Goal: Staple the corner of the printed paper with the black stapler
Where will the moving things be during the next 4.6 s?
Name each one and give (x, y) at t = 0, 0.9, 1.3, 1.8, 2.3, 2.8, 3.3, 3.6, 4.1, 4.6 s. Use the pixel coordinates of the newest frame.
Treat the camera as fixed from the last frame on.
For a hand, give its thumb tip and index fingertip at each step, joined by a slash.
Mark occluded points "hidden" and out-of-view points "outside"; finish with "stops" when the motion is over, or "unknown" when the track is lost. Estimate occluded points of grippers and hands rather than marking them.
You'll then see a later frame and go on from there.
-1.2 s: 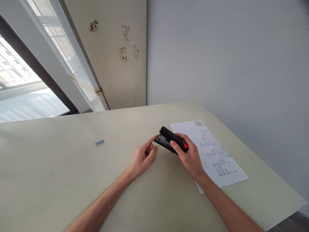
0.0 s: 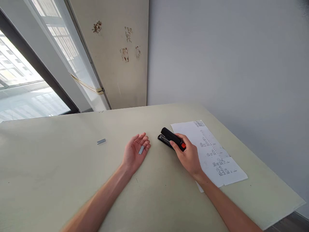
black stapler with orange button: (172, 140) (121, 130) (101, 132) (102, 129) stops
silver strip of staples: (141, 150) (117, 176) (118, 174) (123, 178) (184, 140) (192, 141) stops
left hand: (141, 136)/(144, 135) (123, 154)/(127, 155) (120, 152)/(128, 151) (123, 151)/(136, 150) (126, 150)/(139, 151) (131, 155)/(134, 158) (120, 155)/(122, 156) stops
right hand: (172, 141)/(173, 137) (123, 131)/(121, 126) (103, 131)/(102, 123) (128, 179)/(125, 175) (184, 141)/(183, 139) (164, 176)/(161, 177) (148, 173)/(147, 178) stops

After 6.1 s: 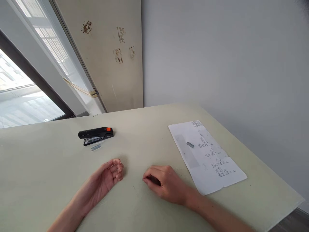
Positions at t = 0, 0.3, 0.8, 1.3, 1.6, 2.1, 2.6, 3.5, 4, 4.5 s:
black stapler with orange button: (96, 135) (96, 135) (96, 135) (96, 135) (96, 135) (96, 135) (96, 135) (96, 135) (100, 131) (151, 147)
white printed paper: (205, 155) (205, 155) (197, 158) (153, 185) (150, 185) (150, 188) (114, 199) (96, 194) stops
silver strip of staples: (190, 144) (190, 144) (190, 144) (145, 170) (142, 171) (149, 161) (204, 135) (208, 135) stops
left hand: (116, 163)/(118, 165) (116, 163)/(119, 165) (118, 162)/(123, 168) (137, 181)/(137, 164) (137, 184)/(136, 161) (133, 187)/(133, 160) (94, 204)/(99, 175) (90, 136)/(85, 130) (98, 133)/(93, 128) (148, 151)/(143, 145)
right hand: (147, 181)/(145, 185) (185, 170)/(180, 165) (207, 183)/(207, 163) (164, 215)/(167, 188) (162, 207)/(160, 185) (153, 160)/(152, 161) (206, 135)/(206, 138) (166, 143)/(163, 143) (167, 143)/(164, 144) (173, 134)/(169, 138)

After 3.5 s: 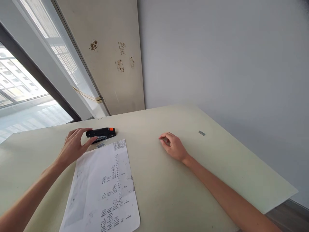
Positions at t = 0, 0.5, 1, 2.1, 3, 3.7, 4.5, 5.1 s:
black stapler with orange button: (101, 134) (104, 130) (147, 143) (158, 150) (158, 150) (158, 151) (161, 149) (161, 149)
left hand: (96, 134)/(92, 130) (103, 131)/(98, 128) (144, 145)/(140, 141) (147, 156)/(145, 152) (147, 157)/(146, 154) (146, 155)/(145, 155) (125, 150)/(123, 144) (102, 144)/(100, 146)
right hand: (162, 140)/(159, 141) (163, 140)/(161, 141) (168, 132)/(165, 135) (166, 135)/(162, 138) (166, 135)/(161, 139) (156, 153)/(157, 149) (160, 153)/(161, 147) (159, 152)/(161, 147)

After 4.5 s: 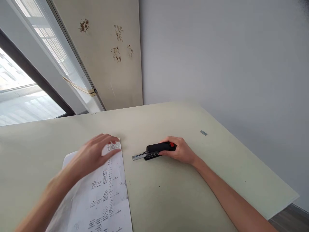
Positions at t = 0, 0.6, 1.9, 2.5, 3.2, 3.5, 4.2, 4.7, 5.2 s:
silver strip of staples: (94, 143) (95, 144) (138, 148) (135, 144) (139, 154) (139, 154) (138, 153) (139, 157) (139, 156)
left hand: (120, 151)/(119, 144) (94, 143)/(92, 145) (133, 150)/(136, 147) (134, 143)/(134, 145) (137, 151)/(138, 152) (139, 149)/(137, 153) (138, 154)/(135, 152) (140, 158)/(137, 157) (139, 158)/(136, 156)

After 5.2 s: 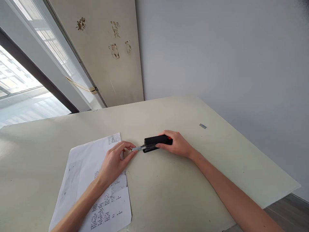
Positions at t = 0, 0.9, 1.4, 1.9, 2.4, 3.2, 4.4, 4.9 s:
black stapler with orange button: (157, 142) (158, 153) (152, 160) (153, 153) (156, 150) (156, 148) (151, 146) (146, 148)
white printed paper: (94, 182) (94, 182) (94, 182) (90, 195) (99, 213) (136, 212) (135, 200) (135, 204)
silver strip of staples: (137, 149) (145, 166) hidden hidden hidden hidden hidden hidden
left hand: (136, 150)/(134, 149) (145, 171)/(143, 167) (143, 170)/(141, 167) (120, 148)/(117, 144) (114, 147)/(108, 152) (133, 147)/(131, 154) (128, 167)/(130, 155) (126, 168)/(129, 157)
right hand: (157, 145)/(158, 141) (157, 158)/(156, 150) (149, 166)/(150, 158) (150, 158)/(153, 150) (153, 155)/(156, 146) (152, 154)/(156, 147) (147, 150)/(151, 144) (129, 136)/(133, 132)

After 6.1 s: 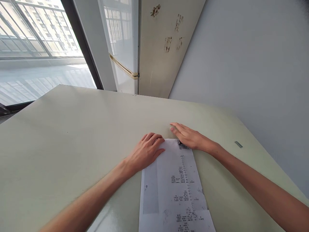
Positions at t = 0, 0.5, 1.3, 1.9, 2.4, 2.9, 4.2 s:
black stapler with orange button: (185, 142) (185, 142) (185, 142) (184, 142) (186, 142) (192, 142) (195, 141)
right hand: (171, 128)/(169, 126) (171, 129)/(170, 126) (171, 129)/(170, 127) (171, 129)/(170, 126) (171, 129)/(170, 127) (172, 130)/(169, 129) (199, 136)/(193, 139)

